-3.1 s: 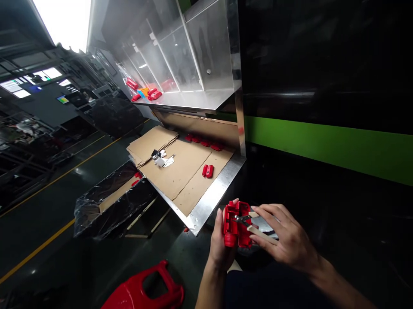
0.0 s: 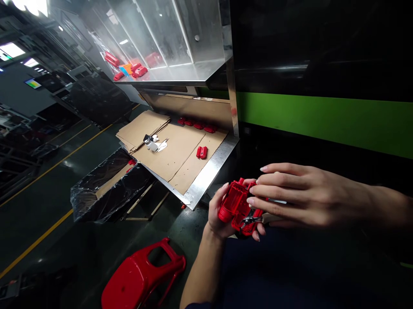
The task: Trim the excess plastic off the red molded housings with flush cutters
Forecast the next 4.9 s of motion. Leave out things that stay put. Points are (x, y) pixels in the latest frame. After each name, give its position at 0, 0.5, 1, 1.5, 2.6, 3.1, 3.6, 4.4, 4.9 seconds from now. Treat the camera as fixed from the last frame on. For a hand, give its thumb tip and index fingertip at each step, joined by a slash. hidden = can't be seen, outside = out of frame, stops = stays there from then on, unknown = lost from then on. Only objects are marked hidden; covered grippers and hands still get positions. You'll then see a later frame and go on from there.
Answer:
flush cutters with cream handles: (259, 219) (260, 220) (263, 222) (263, 208) (298, 176) (299, 171) (300, 166) (257, 183) (255, 185)
red molded housing: (239, 208) (240, 209) (245, 211) (245, 202) (258, 204) (237, 186) (238, 187) (247, 194) (250, 194)
left hand: (230, 183)/(257, 180) (235, 184)/(264, 183) (242, 185)/(275, 201) (237, 180)/(259, 175) (242, 187)/(253, 181) (218, 177)/(228, 167) (225, 194)/(222, 166) (241, 205)/(224, 172) (243, 206)/(231, 173)
right hand: (271, 219)/(252, 208) (271, 219)/(252, 208) (272, 221)/(254, 216) (275, 207)/(254, 199) (289, 176)/(291, 175) unknown

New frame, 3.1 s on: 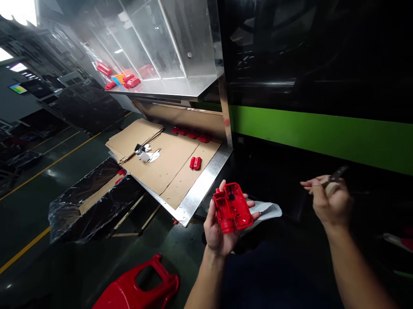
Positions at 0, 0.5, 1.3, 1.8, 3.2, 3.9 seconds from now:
flush cutters with cream handles: (295, 195) (295, 189) (253, 207) (251, 209) (254, 212) (263, 190)
red molded housing: (232, 208) (233, 211) (243, 219) (245, 220) (250, 224) (240, 226)
left hand: (212, 199)/(223, 185) (219, 223)/(216, 186) (236, 235)/(218, 192) (238, 236)/(225, 194) (244, 239)/(233, 195) (218, 211)/(251, 208)

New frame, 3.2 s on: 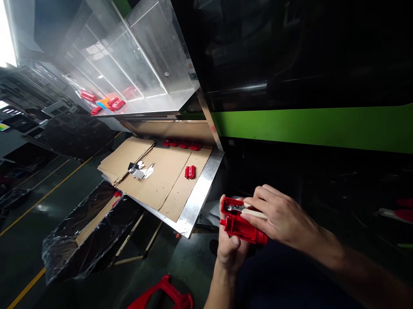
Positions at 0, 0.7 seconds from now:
flush cutters with cream handles: (244, 209) (248, 187)
red molded housing: (241, 221) (232, 225)
left hand: (236, 236)/(224, 197) (210, 214)/(240, 206)
right hand: (245, 212)/(244, 206) (244, 197)/(244, 190)

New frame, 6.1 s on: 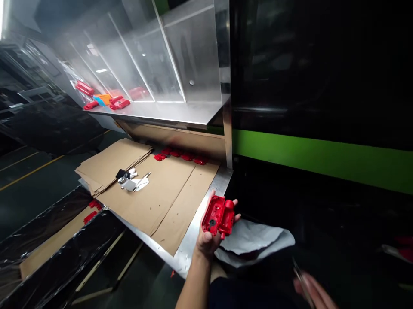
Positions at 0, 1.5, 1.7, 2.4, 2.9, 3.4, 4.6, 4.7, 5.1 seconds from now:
flush cutters with cream handles: hidden (286, 306) (287, 305) (291, 297) (307, 301) (304, 270) (288, 270) (289, 270) (292, 277)
red molded housing: (218, 216) (242, 280) (243, 282) (253, 287) (250, 280) (271, 287) (276, 285) (276, 281) (274, 274)
left hand: (206, 233)/(214, 194) outside/(231, 224) outside/(239, 229) outside/(242, 235) outside/(242, 231) outside/(252, 233) outside/(251, 241) outside/(252, 242) (290, 297)/(259, 253)

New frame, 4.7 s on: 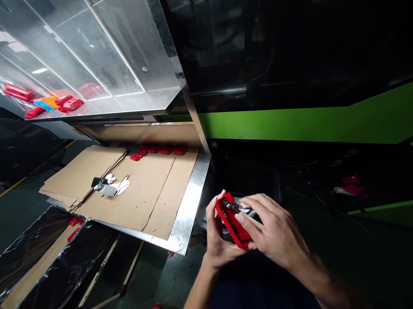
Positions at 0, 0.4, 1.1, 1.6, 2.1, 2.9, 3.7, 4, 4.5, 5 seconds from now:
flush cutters with cream handles: (243, 210) (245, 214) (260, 203) (277, 224) (262, 202) (266, 202) (287, 226) (285, 230) stops
red molded housing: (234, 221) (235, 218) (238, 230) (245, 247) (232, 236) (232, 239) (240, 258) (240, 261) (248, 264) (252, 260)
left hand: (256, 251)/(215, 200) (250, 231)/(219, 204) (255, 278)/(219, 201) outside/(227, 208) (237, 289)/(215, 202) (203, 241)/(238, 211) (209, 237)/(244, 236) (212, 243)/(251, 236) (219, 246)/(262, 232) (234, 248)/(265, 224)
right hand: (241, 214)/(240, 203) (241, 216)/(241, 209) (245, 214)/(251, 198) (259, 218)/(260, 218) (266, 212)/(262, 198) (265, 213)/(260, 189) (293, 234)/(281, 208) (289, 237)/(278, 212) unknown

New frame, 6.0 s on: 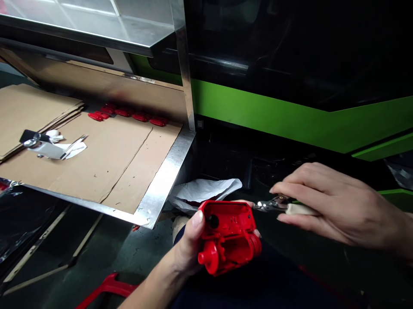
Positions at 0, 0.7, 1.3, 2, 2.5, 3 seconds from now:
flush cutters with cream handles: (284, 205) (283, 210) (280, 212) (279, 209) (273, 211) (275, 199)
red molded housing: (228, 236) (242, 240) (240, 238) (243, 238) (237, 229) (246, 238)
left hand: (202, 210)/(244, 216) (225, 224)/(257, 203) (215, 218)/(256, 204) (228, 229)/(253, 200) (214, 206)/(253, 204) outside/(238, 188)
right hand: (282, 215)/(275, 192) (285, 213)/(275, 193) (282, 215)/(282, 203) (278, 214)/(273, 195) (276, 212)/(281, 207) (276, 206)/(272, 182)

